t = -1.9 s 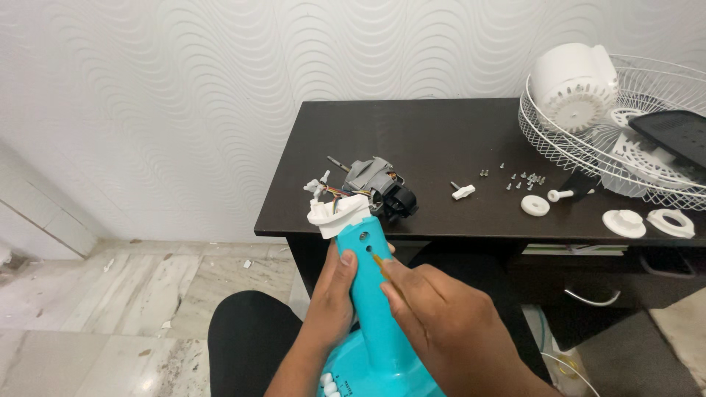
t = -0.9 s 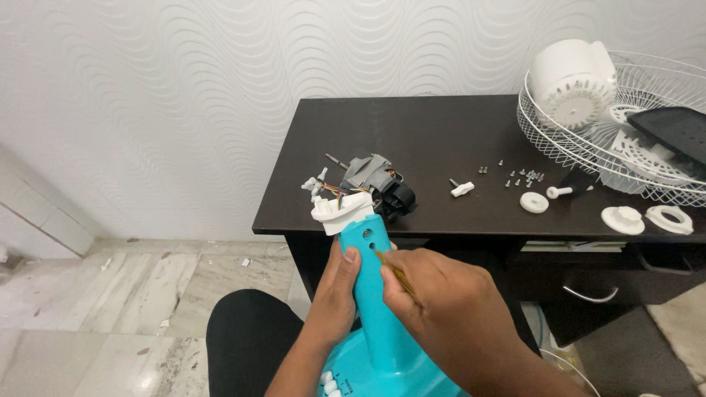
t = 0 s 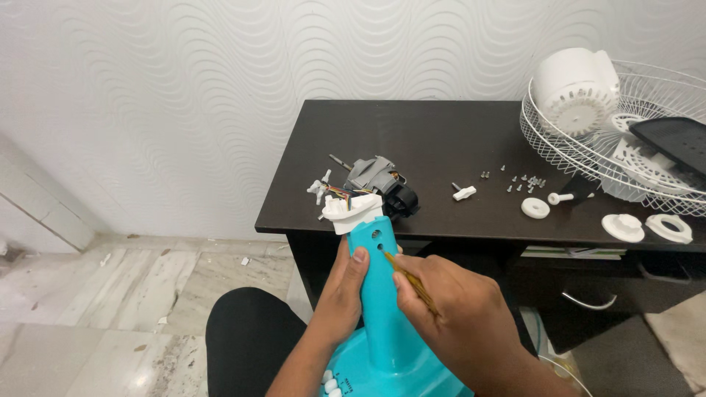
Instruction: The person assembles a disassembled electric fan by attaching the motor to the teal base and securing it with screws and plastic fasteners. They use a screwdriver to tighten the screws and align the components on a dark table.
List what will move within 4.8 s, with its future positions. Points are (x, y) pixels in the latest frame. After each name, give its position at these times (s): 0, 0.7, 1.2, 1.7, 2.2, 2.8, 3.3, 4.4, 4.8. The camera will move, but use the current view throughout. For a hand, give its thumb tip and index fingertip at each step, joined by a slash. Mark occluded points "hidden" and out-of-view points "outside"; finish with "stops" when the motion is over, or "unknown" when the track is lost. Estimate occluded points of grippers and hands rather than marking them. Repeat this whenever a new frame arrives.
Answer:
teal fan base with white neck joint: (386, 325) (388, 325) (387, 324) (388, 325) (389, 326) (383, 313) (382, 301) (425, 312) (429, 314)
yellow-handled screwdriver: (413, 282) (418, 290) (418, 293) (419, 293) (419, 294) (465, 221) (426, 191) (426, 204) (426, 204)
white wing knob bolt: (464, 193) (464, 193) (464, 193) (464, 193) (464, 193) (464, 193) (464, 193) (422, 241) (420, 238)
left hand: (356, 247)/(377, 231) (362, 247)/(383, 236) (361, 248)/(384, 239) (363, 249)/(387, 241) (365, 250)/(386, 242) (338, 241)/(370, 228) (325, 230)/(377, 231) (382, 240)/(402, 230) (387, 242)/(407, 231)
right hand: (395, 279)/(395, 260) (403, 288)/(404, 265) (404, 291)/(406, 268) (405, 292)/(408, 268) (404, 294)/(406, 271) (460, 226)/(463, 203) (421, 219)/(423, 188) (435, 249)/(423, 238) (429, 240)/(422, 237)

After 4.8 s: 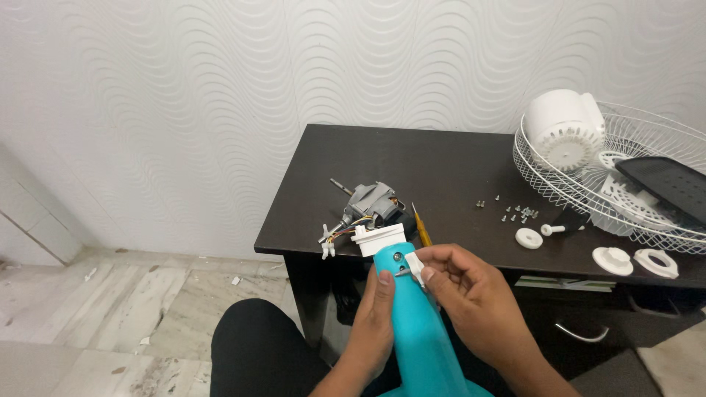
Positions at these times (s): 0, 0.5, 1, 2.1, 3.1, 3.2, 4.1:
teal fan base with white neck joint: (421, 344) (423, 345) (417, 350) (423, 358) (419, 362) (418, 362) (410, 359)
white wing knob bolt: (415, 267) (408, 266) (399, 274) (420, 286) (415, 286) (416, 286) (408, 287)
left hand: (382, 269)/(401, 258) (386, 269)/(400, 256) (381, 276)/(400, 262) (418, 302)/(408, 266) (423, 319)/(407, 268) (420, 319)/(405, 269) (391, 266)/(407, 280)
right hand: (424, 269)/(416, 266) (414, 276)/(409, 258) (407, 275)/(414, 283) (445, 309)/(432, 280) (447, 296)/(430, 289) (450, 291)/(431, 272) (424, 287)/(421, 302)

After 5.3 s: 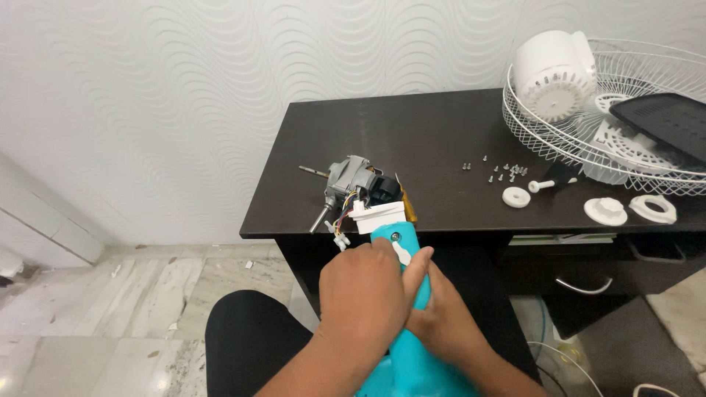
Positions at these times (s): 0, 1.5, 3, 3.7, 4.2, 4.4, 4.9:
teal fan base with white neck joint: (414, 347) (400, 328) (358, 339) (366, 343) (360, 348) stops
white wing knob bolt: (402, 253) (397, 256) (413, 266) (426, 266) (434, 277) (434, 275) (451, 277)
left hand: (424, 258)/(382, 275) (360, 230)/(400, 233) (401, 228)/(403, 233) (419, 230)/(415, 237) (433, 239)/(428, 238) (433, 238)/(428, 236) (453, 245)/(443, 233)
right hand: (382, 308)/(398, 263) (400, 275)/(396, 276) (423, 253)/(410, 283) (431, 265)/(426, 291) (450, 262)/(444, 294) (447, 268)/(440, 299) (460, 270)/(448, 308)

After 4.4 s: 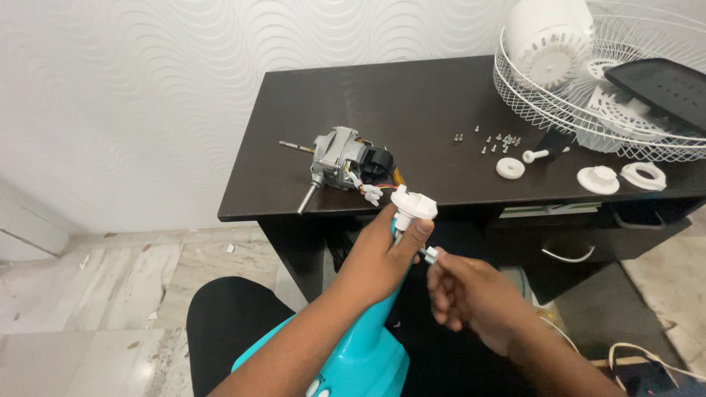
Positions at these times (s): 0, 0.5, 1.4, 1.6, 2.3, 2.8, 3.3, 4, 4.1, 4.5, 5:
teal fan base with white neck joint: (359, 336) (360, 339) (369, 341) (372, 340) (368, 337) (367, 342) (369, 344) (373, 339) (372, 340) (371, 344) (359, 347)
white wing knob bolt: (430, 255) (448, 256) (455, 267) (450, 260) (450, 262) (452, 263) (457, 271) (456, 263) (459, 266) (454, 266) (442, 268)
left hand: (433, 217)/(424, 215) (453, 223)/(439, 211) (466, 230)/(447, 221) (459, 226)/(443, 211) (459, 228)/(445, 213) (466, 232)/(445, 221) (473, 239)/(451, 228) (473, 234)/(452, 221) (477, 236)/(453, 224) (473, 238)/(448, 222) (455, 237)/(435, 226)
right hand: (444, 247)/(437, 279) (457, 249)/(446, 288) (467, 253)/(465, 284) (462, 249)/(450, 286) (470, 259)/(467, 280) (468, 253)/(458, 282) (470, 250)/(451, 283) (464, 267)/(460, 275) (457, 275)/(465, 268) (467, 253)/(452, 297) (435, 285)/(448, 254)

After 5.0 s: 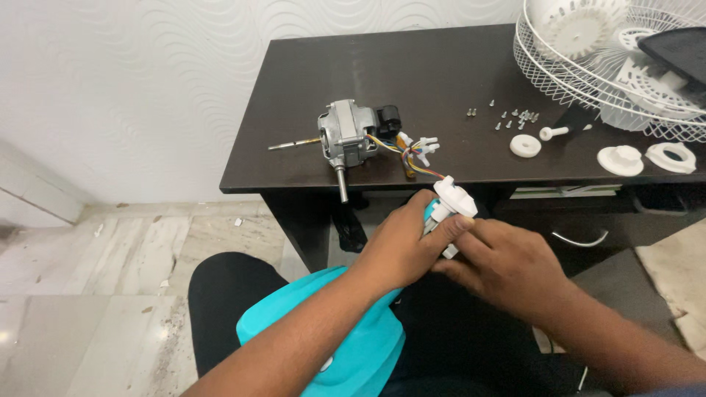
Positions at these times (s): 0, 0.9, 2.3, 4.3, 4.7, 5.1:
teal fan base with white neck joint: (362, 329) (361, 329) (404, 312) (353, 270) (345, 239) (162, 324)
white wing knob bolt: (450, 251) (442, 249) (417, 230) (371, 275) (368, 269) (320, 301)
left hand: (466, 219)/(444, 208) (447, 201)/(439, 216) (361, 165)/(417, 217) (360, 218)/(353, 217) (364, 226)/(357, 229) (335, 265)/(325, 265)
right hand: (442, 268)/(458, 237) (459, 218)/(437, 269) (412, 258)/(409, 216) unknown

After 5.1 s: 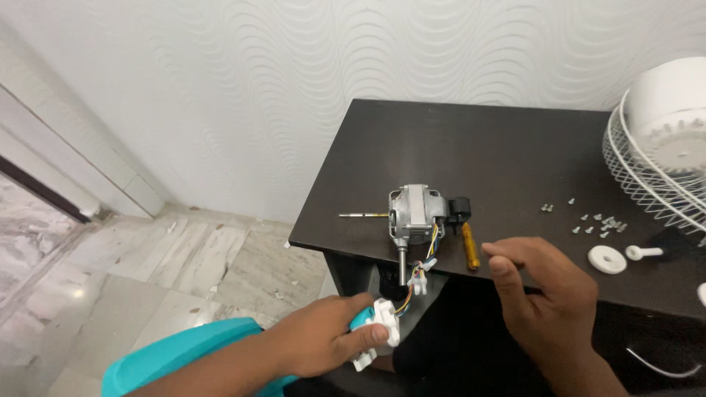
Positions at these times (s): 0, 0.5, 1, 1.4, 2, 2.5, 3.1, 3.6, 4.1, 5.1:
teal fan base with white neck joint: (226, 347) (240, 312) (235, 317) (219, 341) (215, 386) (223, 390) outside (230, 395) (293, 368) (322, 336)
yellow-handled screwdriver: (469, 243) (469, 243) (469, 243) hidden hidden hidden hidden hidden hidden (475, 224)
white wing knob bolt: (365, 358) (338, 324) (339, 319) (329, 336) (324, 366) (333, 387) (321, 390) (328, 387) (315, 378) (346, 312)
grey metal fan motor: (416, 213) (417, 208) (411, 213) (416, 218) (325, 304) (290, 303) (292, 328) (281, 327) (301, 277) (333, 204)
left hand: (387, 329)/(374, 319) (347, 288)/(352, 282) (358, 301)/(341, 285) (351, 315)/(332, 294) (306, 332)/(341, 300) (307, 352)/(347, 307) (296, 353)/(343, 310) (303, 351)/(347, 295) (276, 306)/(344, 236) (336, 239)/(350, 218)
right hand: (491, 251)/(490, 247) (401, 229)/(415, 164) (406, 253)/(402, 188) (389, 245)/(428, 186) (320, 320)/(377, 228) (299, 320)/(329, 218) (307, 335)/(334, 246) (300, 360)/(287, 257) (293, 335)/(269, 243) (464, 238)/(482, 209)

